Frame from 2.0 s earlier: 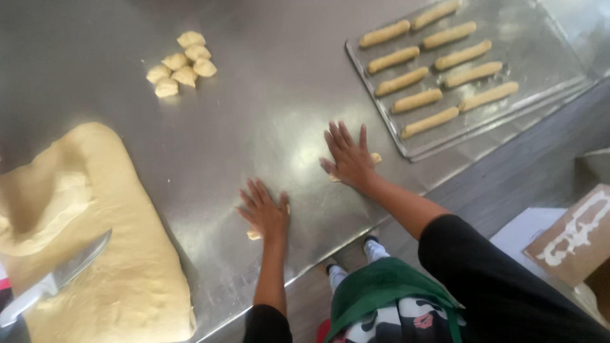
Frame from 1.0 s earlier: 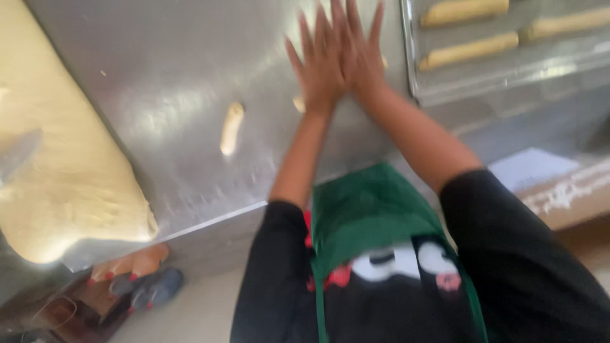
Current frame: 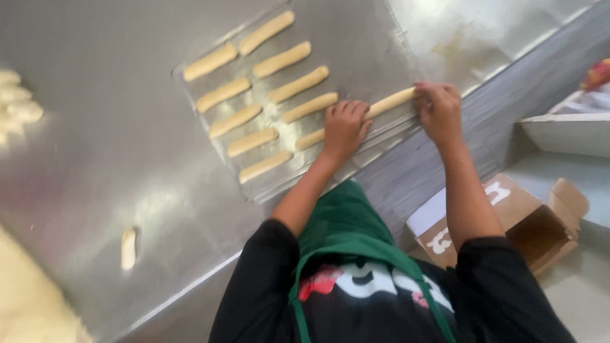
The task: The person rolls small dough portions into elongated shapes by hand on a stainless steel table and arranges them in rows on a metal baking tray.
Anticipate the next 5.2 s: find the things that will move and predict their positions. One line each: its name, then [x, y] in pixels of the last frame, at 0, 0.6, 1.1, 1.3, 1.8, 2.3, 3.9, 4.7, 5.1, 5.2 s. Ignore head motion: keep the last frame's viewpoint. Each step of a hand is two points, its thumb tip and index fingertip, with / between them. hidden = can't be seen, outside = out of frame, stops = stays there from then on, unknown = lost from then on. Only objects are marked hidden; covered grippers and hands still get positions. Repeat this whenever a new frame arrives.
dough piece: [392, 101] [410, 81] stops
dough piece: [129, 248] [150, 209] [149, 203] [159, 208] [160, 217] [260, 166] [306, 55] stops
dough piece: hidden hidden hidden hidden hidden hidden [146, 179] [124, 197] [223, 185] [241, 202]
dough piece: hidden hidden hidden hidden hidden hidden [110, 191] outside [103, 289] [117, 299]
left hand: [369, 119]/[366, 101] [185, 201]/[171, 194] [177, 249]/[158, 247] [202, 233]/[188, 226] [206, 188]/[177, 184] [250, 188]/[242, 174] [147, 179]/[129, 173] [24, 290]/[11, 291] [140, 253]/[110, 245] [153, 258]/[123, 247]
right hand: [425, 95]/[425, 83] [358, 138]/[350, 130] [175, 175]/[168, 151] [200, 194]/[185, 175] [205, 189]/[194, 168] [280, 161]/[270, 151] [175, 213]/[166, 186] [129, 207]/[118, 193] [202, 184]/[200, 147] [209, 197]/[203, 162]

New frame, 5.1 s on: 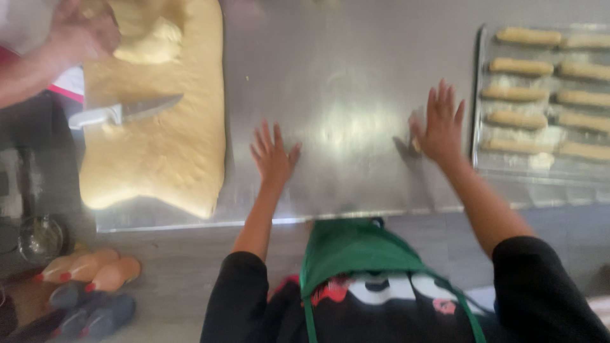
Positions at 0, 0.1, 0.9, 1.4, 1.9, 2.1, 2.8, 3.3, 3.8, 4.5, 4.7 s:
dough piece: [424, 141] [426, 162] [419, 92] [432, 116] [425, 132] [421, 121] [444, 104] [427, 113] [418, 166] outside outside
dough piece: [275, 164] [285, 180] [279, 138] [286, 149] [284, 164] [280, 156] [306, 150] [290, 116] stops
left hand: [303, 155]/[280, 134] [312, 166]/[288, 142] [291, 106]/[280, 86] [313, 134]/[296, 116] [297, 132]/[289, 135] [290, 131]/[283, 140] [308, 164]/[302, 141] [426, 119]/[418, 88] [377, 185]/[382, 162] outside [606, 103]/outside
right hand: [407, 129]/[430, 100] [397, 144]/[416, 113] [403, 72]/[410, 68] [413, 105]/[423, 95] [412, 99]/[419, 106] [411, 96]/[421, 107] [413, 100]/[425, 76] [396, 117]/[405, 88] [410, 187]/[410, 170] outside outside

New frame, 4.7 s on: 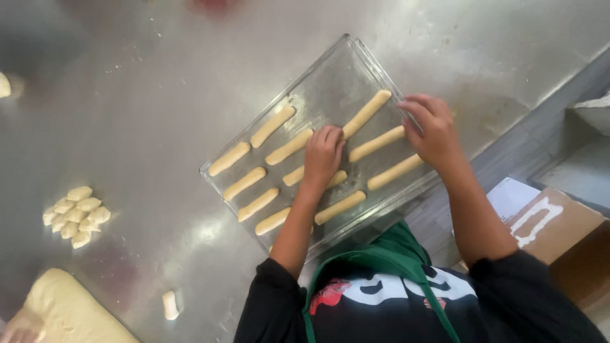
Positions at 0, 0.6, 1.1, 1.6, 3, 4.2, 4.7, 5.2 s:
dough piece: [365, 114] [338, 123] stops
dough piece: [171, 305] [171, 305] [173, 291] [169, 286] [213, 252] [147, 248] stops
dough piece: hidden hidden hidden hidden hidden [86, 222] [176, 284] [226, 243]
dough piece: hidden hidden hidden hidden hidden [116, 216] [164, 290] outside
metal baking tray: [322, 152] [318, 174] [276, 172] stops
left hand: [344, 141]/[341, 132] [265, 230]/[249, 217] [194, 274]/[184, 268] [208, 313]/[191, 313] [271, 226]/[258, 212] [90, 214]/[80, 224] [154, 301]/[144, 302] outside
right hand: [404, 124]/[399, 109] [413, 156]/[414, 139] [274, 266]/[262, 255] [186, 261]/[173, 239] [297, 189]/[286, 180] [241, 282]/[226, 253] [192, 282]/[187, 263] [234, 253]/[227, 240]

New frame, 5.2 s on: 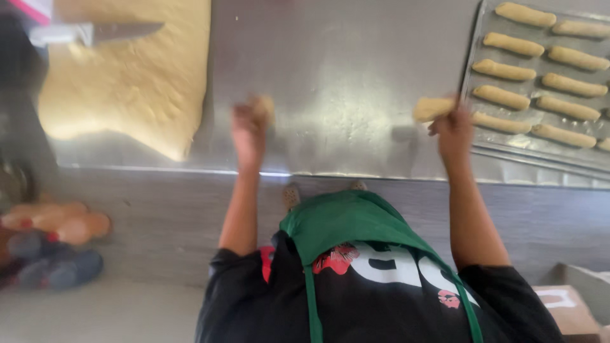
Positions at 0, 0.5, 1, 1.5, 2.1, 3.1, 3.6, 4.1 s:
dough piece: [434, 109] [422, 114] [443, 97] [465, 76] [442, 98] [440, 108] [418, 104] [440, 157]
dough piece: [260, 111] [291, 117] [306, 104] [303, 80] [286, 100] [342, 105] [608, 67] [608, 67]
left hand: [268, 108]/[243, 87] [305, 127]/[286, 100] [303, 82]/[295, 64] [289, 92]/[282, 87] [292, 97]/[282, 92] [295, 162]/[297, 147] [400, 143]/[405, 118] [354, 207]/[359, 182]
right hand: [429, 123]/[435, 107] [382, 108]/[398, 85] [411, 81]/[415, 75] [417, 93]/[424, 94] [404, 88]/[410, 91] [384, 137]/[394, 112] [373, 145]/[379, 119] [380, 207]/[382, 182]

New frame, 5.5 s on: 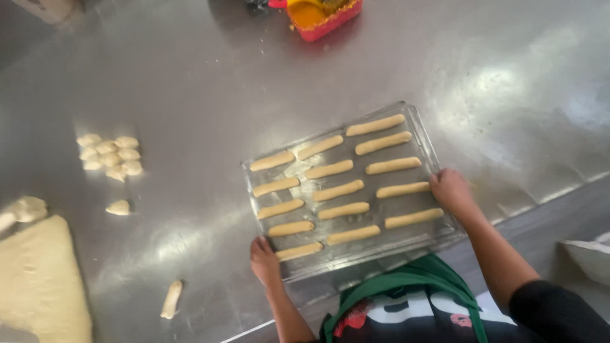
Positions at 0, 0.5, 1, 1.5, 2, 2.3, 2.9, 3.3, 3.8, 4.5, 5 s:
dough piece: [172, 299] [172, 299] [172, 299] [172, 299] [169, 332] [151, 313] [150, 292] [216, 281] [273, 154] [292, 110] [292, 110]
dough piece: hidden hidden hidden hidden hidden hidden hidden hidden hidden [160, 191] [159, 261]
metal baking tray: [345, 189] [392, 194] [511, 120] hidden hidden hidden hidden hidden hidden hidden hidden
metal baking tray: hidden [319, 183] [295, 200] [370, 152] stops
left hand: [260, 239]/[259, 239] [293, 213]/[296, 216] [358, 207]/[357, 201] [224, 256]/[208, 253] [258, 260]/[252, 247] [228, 301]/[204, 295] [221, 235]/[199, 227] [267, 278]/[259, 263] [286, 162]/[285, 155] [168, 193]/[160, 192] [167, 271]/[156, 258]
right hand: [431, 175]/[437, 177] [504, 207]/[496, 204] [595, 194]/[585, 193] [501, 176]/[506, 171] [280, 285]/[273, 271] [224, 242]/[218, 219] [222, 242]/[207, 223] [288, 247]/[279, 239] [329, 145]/[324, 141] [188, 158]/[177, 144] [231, 189]/[224, 186]

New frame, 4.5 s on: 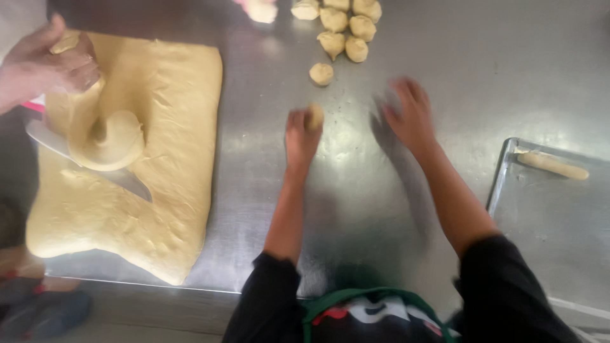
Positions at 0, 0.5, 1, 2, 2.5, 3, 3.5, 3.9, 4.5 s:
dough piece: [314, 117] [299, 211] [307, 229] [305, 221] [305, 209] [301, 236] [305, 235] [320, 272] [315, 256]
dough piece: hidden [433, 174] [424, 243] [414, 238] [420, 227] [427, 253] [416, 253] [422, 269] [413, 248]
left hand: [318, 125]/[309, 118] [296, 223]/[293, 205] [341, 218]/[320, 185] [319, 227]/[311, 205] [326, 198]/[312, 205] [315, 256]/[306, 227] [334, 233]/[324, 206] [334, 277]/[336, 250] [433, 237]/[437, 211]
right hand: [388, 109]/[393, 86] [441, 190]/[439, 183] [394, 222]/[417, 195] [412, 243]/[420, 228] [408, 208]/[413, 218] [395, 266]/[422, 244] [389, 246]/[419, 226] [411, 227]/[431, 209] [412, 213]/[437, 206]

